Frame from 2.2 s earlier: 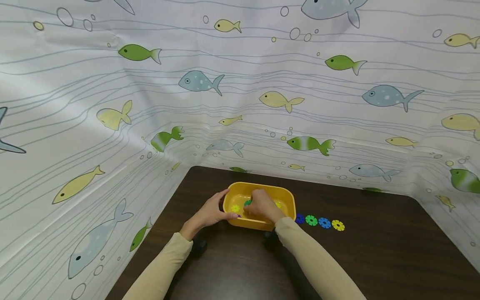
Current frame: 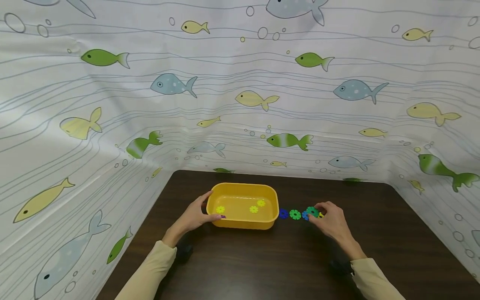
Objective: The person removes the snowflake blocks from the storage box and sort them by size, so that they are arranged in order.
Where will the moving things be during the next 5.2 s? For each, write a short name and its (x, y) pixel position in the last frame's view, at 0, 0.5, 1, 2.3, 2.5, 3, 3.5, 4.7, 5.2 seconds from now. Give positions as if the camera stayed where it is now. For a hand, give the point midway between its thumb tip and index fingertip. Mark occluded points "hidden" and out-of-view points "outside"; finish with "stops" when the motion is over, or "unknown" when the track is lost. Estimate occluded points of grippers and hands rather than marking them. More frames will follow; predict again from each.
dark green snowflake block: (312, 212) (327, 214) (332, 216) stops
right hand: (310, 215) (325, 217) (331, 218) (330, 212) (321, 209) (288, 203) (257, 205) (250, 216) (249, 216)

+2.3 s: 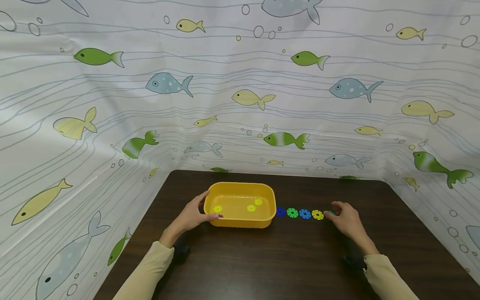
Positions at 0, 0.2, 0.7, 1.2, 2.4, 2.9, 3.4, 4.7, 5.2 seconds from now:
small lime snowflake block: (251, 208) (251, 208) (251, 208) (251, 208) (251, 208) (248, 208) (254, 205) (310, 208) (331, 213)
right hand: (327, 210) (318, 208) (285, 202) (254, 204) (247, 215) (247, 215) (248, 210) (307, 212) (328, 216)

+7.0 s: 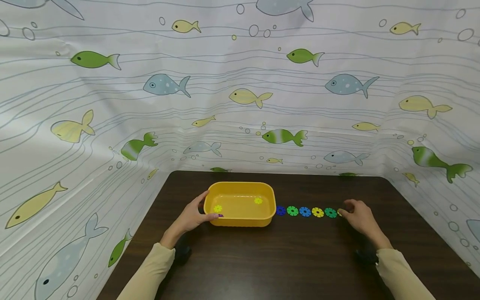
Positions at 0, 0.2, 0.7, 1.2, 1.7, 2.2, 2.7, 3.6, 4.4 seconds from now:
right hand: (341, 209) (336, 204) (309, 199) (277, 197) (254, 197) (252, 204) (253, 202) (249, 206) (257, 200)

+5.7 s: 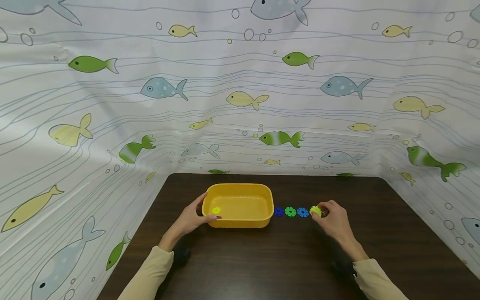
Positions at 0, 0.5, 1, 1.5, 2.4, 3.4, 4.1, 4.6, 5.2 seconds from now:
small lime snowflake block: (315, 211) (339, 213) (348, 212) (349, 213) hidden (348, 214) stops
right hand: (313, 213) (336, 216) (347, 214) (349, 215) (342, 207) (257, 205) (220, 217) (215, 221) (211, 223)

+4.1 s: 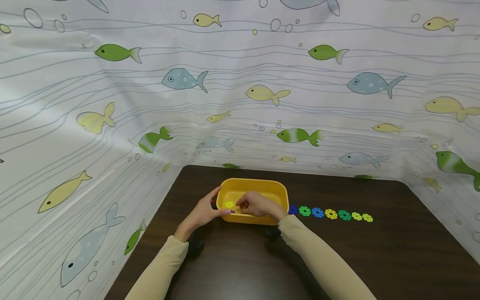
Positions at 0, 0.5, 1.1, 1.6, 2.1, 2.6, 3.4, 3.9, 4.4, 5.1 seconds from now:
purple snowflake block: (233, 212) hidden hidden hidden hidden hidden (241, 207) (265, 205) (301, 208) (359, 212)
right hand: (235, 212) (229, 215) (225, 217) (226, 217) (227, 217) (227, 218) (237, 211) (261, 209) (298, 212) (357, 216)

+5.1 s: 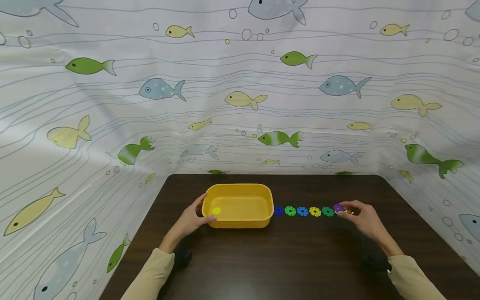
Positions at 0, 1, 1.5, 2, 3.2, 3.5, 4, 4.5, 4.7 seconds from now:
purple snowflake block: (338, 208) (360, 211) (358, 214) stops
small lime snowflake block: (216, 211) (216, 211) (216, 211) (216, 211) (216, 211) (216, 211) (216, 211) (220, 208) (225, 204)
right hand: (338, 212) (362, 212) (364, 210) (333, 198) (214, 209) (211, 214) (209, 218) (214, 214) (219, 208)

